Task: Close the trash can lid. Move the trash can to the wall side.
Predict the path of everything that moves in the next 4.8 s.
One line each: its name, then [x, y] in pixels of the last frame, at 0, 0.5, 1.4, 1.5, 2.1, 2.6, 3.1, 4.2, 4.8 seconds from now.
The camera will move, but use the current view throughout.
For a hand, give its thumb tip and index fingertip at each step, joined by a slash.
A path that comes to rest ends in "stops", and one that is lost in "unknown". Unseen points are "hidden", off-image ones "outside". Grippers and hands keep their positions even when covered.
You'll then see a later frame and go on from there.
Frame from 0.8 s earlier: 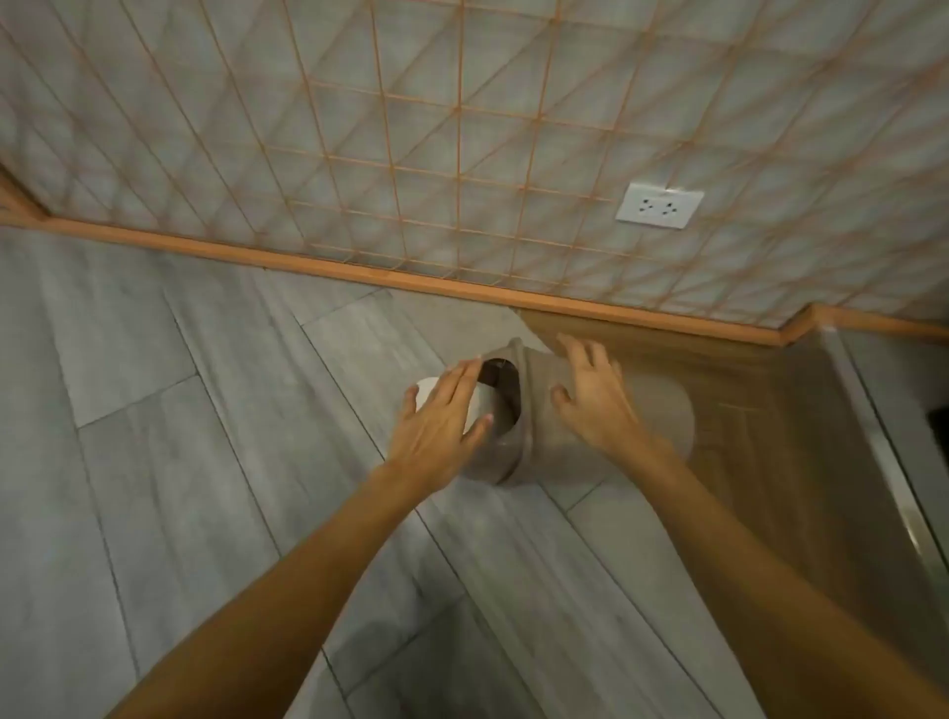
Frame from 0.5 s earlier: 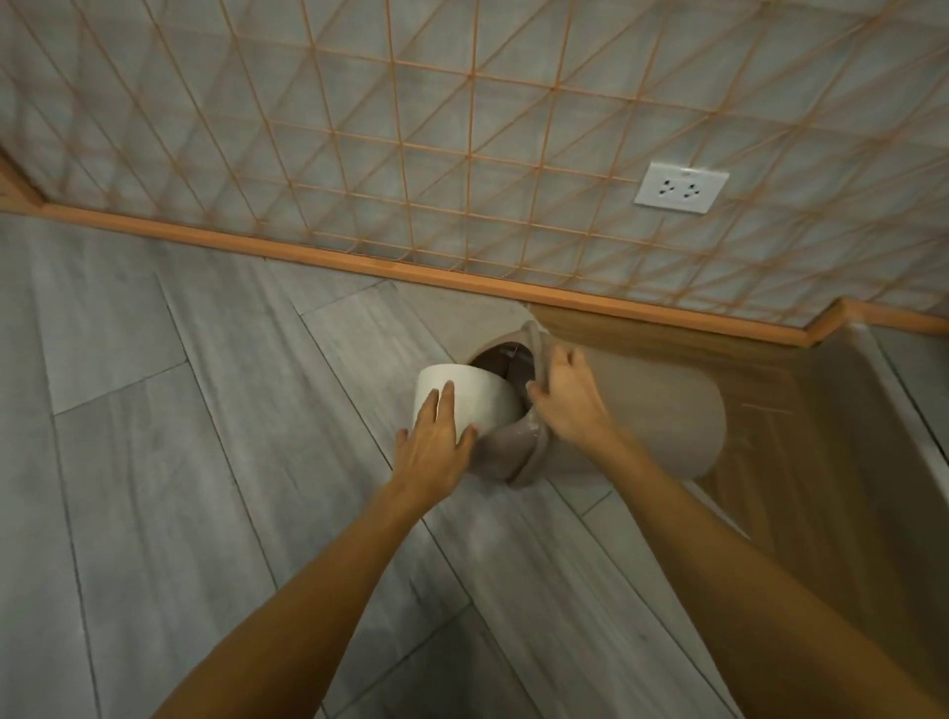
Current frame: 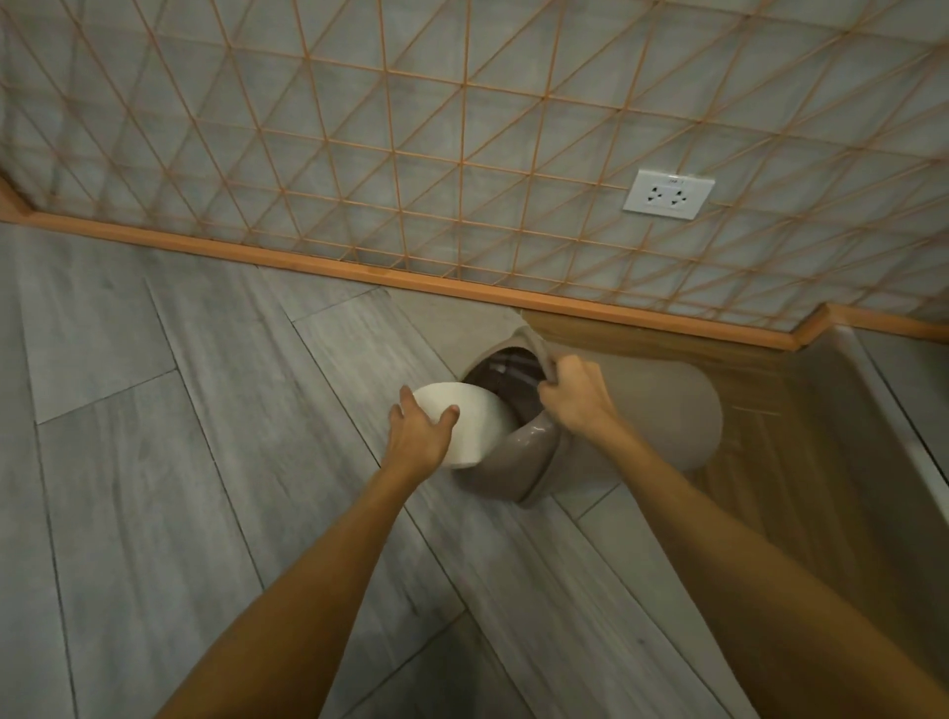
taupe plastic trash can: [586, 420] [566, 395] [556, 355] [557, 356] [548, 354] [546, 359] [539, 351] [532, 279] [533, 264]
white swing lid: [464, 421] [524, 331] [586, 308] [587, 309] [564, 303] [556, 313] [553, 305] [544, 224] [545, 211]
left hand: [456, 405]/[402, 384] [479, 340]/[477, 370] [562, 271]/[535, 249] [563, 271]/[534, 247] [492, 334]/[476, 337] [487, 280]/[480, 301] [500, 360]/[458, 336] [499, 270]/[476, 263] [503, 253]/[479, 248]
right hand: [549, 385]/[548, 378] [602, 322]/[595, 323] [591, 403]/[597, 396] [608, 406]/[609, 415] [639, 327]/[636, 327] [608, 380]/[633, 384] [587, 400]/[618, 345] [573, 296]/[592, 281] [573, 278]/[593, 263]

